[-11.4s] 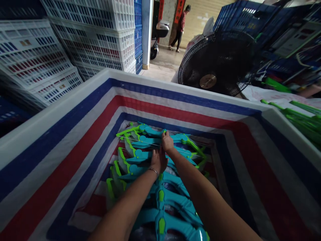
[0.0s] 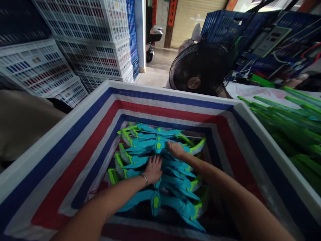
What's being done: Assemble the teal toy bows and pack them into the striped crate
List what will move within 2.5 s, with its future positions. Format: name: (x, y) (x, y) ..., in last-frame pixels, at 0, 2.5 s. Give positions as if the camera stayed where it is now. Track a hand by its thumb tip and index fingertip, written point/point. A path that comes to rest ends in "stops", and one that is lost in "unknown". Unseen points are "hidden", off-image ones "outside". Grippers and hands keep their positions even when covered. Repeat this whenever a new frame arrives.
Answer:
teal toy bow with green tips: (159, 145) outside
left hand: (163, 171)/(162, 158) (165, 163)/(163, 149)
right hand: (167, 148)/(169, 144) (224, 98)/(222, 95)

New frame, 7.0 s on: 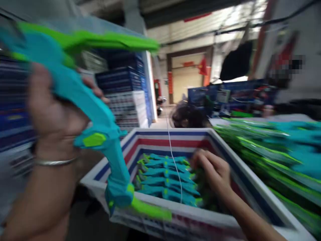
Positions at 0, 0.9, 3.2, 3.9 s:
teal toy bow with green tips: (103, 131) outside (163, 138) (166, 156)
left hand: (39, 68)/(87, 79) (140, 207)/(147, 228) (177, 129)/(176, 131) (166, 167)/(164, 161)
right hand: (198, 155)/(194, 166) (155, 228)/(155, 212) (166, 143)/(162, 141) (169, 158)/(165, 155)

